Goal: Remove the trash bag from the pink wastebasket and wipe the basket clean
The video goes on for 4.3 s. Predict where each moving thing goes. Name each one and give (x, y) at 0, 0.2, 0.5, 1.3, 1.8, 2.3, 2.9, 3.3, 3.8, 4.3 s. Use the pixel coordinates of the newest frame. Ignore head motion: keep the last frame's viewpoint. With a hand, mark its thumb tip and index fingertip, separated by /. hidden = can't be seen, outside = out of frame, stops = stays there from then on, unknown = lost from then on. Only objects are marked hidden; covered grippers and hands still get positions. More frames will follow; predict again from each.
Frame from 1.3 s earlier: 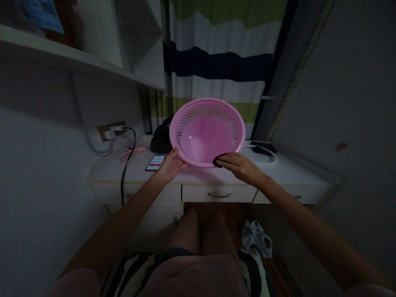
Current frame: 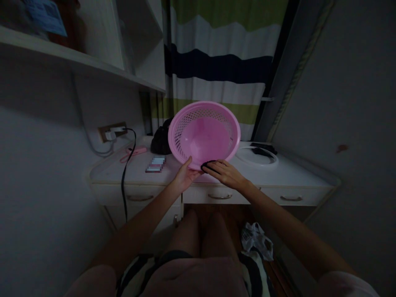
pink plastic wastebasket: (204, 136) (206, 140) (206, 140) (205, 139) (204, 137) (207, 136) (209, 138) stops
small black wiping cloth: (207, 167) (210, 170) (227, 163) (212, 172) (215, 156) (206, 167) (212, 171) (211, 170) (215, 174) (202, 172)
left hand: (192, 158)/(199, 158) (196, 165)/(200, 161) (195, 166)/(196, 164) (197, 164)/(200, 162) stops
right hand: (214, 172)/(202, 170) (218, 175)/(207, 172) (234, 170)/(223, 166) (219, 174)/(209, 168) (219, 160)/(213, 154) (208, 174)/(204, 166) (218, 174)/(209, 168) (212, 174)/(207, 169) (219, 175)/(210, 169) (205, 176)/(198, 167)

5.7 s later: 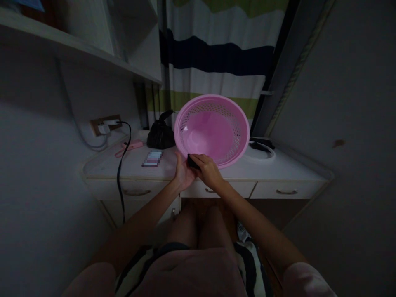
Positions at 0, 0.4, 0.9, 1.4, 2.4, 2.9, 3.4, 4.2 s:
small black wiping cloth: (192, 162) (187, 157) (195, 163) (188, 160) (202, 162) (204, 169) (219, 168) (229, 165)
left hand: (177, 153)/(198, 154) (175, 151)/(193, 153) (179, 151)/(195, 152) (182, 155)/(192, 153) (181, 153)/(198, 152) (185, 155)/(191, 151) (185, 155)/(185, 150) (181, 155)/(183, 150)
right hand: (193, 166)/(189, 155) (189, 161)/(185, 151) (196, 166)/(191, 159) (189, 165)/(183, 153) (204, 165)/(196, 159) (209, 172)/(200, 164) (223, 170)/(214, 165) (232, 167)/(223, 164)

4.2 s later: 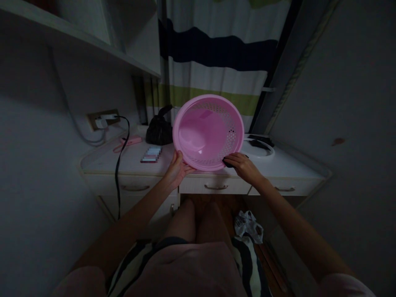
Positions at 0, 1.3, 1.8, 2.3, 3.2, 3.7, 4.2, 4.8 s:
pink plastic wastebasket: (207, 133) (207, 133) (206, 136) (209, 136) (206, 138) (199, 135) (202, 136) (204, 134)
small black wiping cloth: (228, 162) (202, 170) (231, 162) (207, 173) (202, 174) (214, 169) (207, 170) (220, 164)
left hand: (181, 151)/(182, 147) (178, 149)/(181, 146) (176, 149)/(178, 146) (179, 149)/(182, 146) (175, 151)/(179, 149) (168, 150)/(175, 149) (171, 149)/(175, 148) (171, 147)/(176, 147)
right hand: (232, 164)/(222, 161) (208, 173)/(198, 166) (237, 165)/(225, 161) (212, 179)/(201, 170) (205, 178)/(197, 169) (217, 174)/(208, 166) (213, 174)/(204, 166) (226, 167)/(215, 161)

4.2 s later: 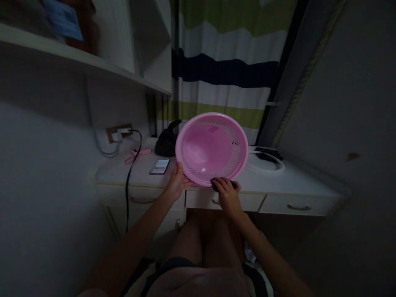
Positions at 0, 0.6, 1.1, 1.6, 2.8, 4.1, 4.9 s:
small black wiping cloth: (217, 184) (230, 178) (216, 187) (242, 172) (222, 186) (239, 178) (245, 165)
right hand: (222, 187)/(214, 179) (236, 181)/(224, 175) (220, 193)/(213, 183) (248, 178)/(235, 172) (227, 190)/(218, 183) (246, 184)/(233, 176) (244, 168)/(246, 158)

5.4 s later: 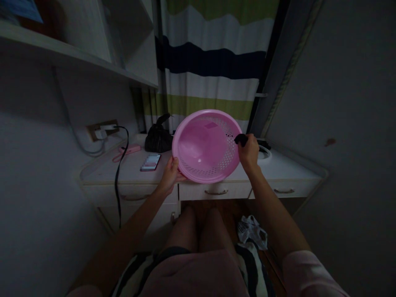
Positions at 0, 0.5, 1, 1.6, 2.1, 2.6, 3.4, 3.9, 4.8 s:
small black wiping cloth: (241, 139) (233, 163) (240, 142) (235, 160) (240, 143) (235, 154) (233, 154) (208, 173) (198, 177)
left hand: (178, 157)/(180, 156) (184, 157)/(184, 155) (185, 160)/(184, 158) (186, 161)/(184, 159) (187, 161)/(185, 159) (186, 160)/(185, 158) (182, 159)/(182, 158) stops
right hand: (242, 143)/(244, 136) (233, 164)/(237, 162) (241, 145)/(245, 141) (235, 161)/(239, 160) (240, 145)/(246, 142) (235, 156)/(242, 152) (232, 156)/(238, 152) (208, 172)/(211, 172) (196, 189)/(195, 169)

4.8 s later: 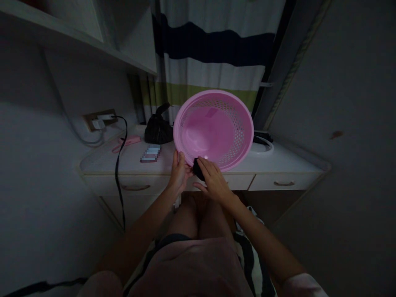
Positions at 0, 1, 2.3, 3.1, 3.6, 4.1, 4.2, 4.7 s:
pink plastic wastebasket: (212, 131) (213, 128) (205, 127) (204, 130) (203, 134) (202, 135) stops
small black wiping cloth: (199, 168) (191, 160) (196, 166) (201, 169) (222, 166) (211, 169) (212, 170) (222, 167)
left hand: (183, 151)/(183, 148) (177, 155)/(186, 148) (177, 155)/(187, 152) (176, 154)/(183, 152) (173, 152)/(175, 148) (172, 153)/(174, 149) stops
right hand: (197, 180)/(196, 160) (191, 163)/(186, 153) (203, 172)/(193, 164) (208, 175)/(198, 166) (226, 170)/(217, 165) (214, 175)/(207, 169) (214, 176)/(207, 170) (228, 168)/(217, 166)

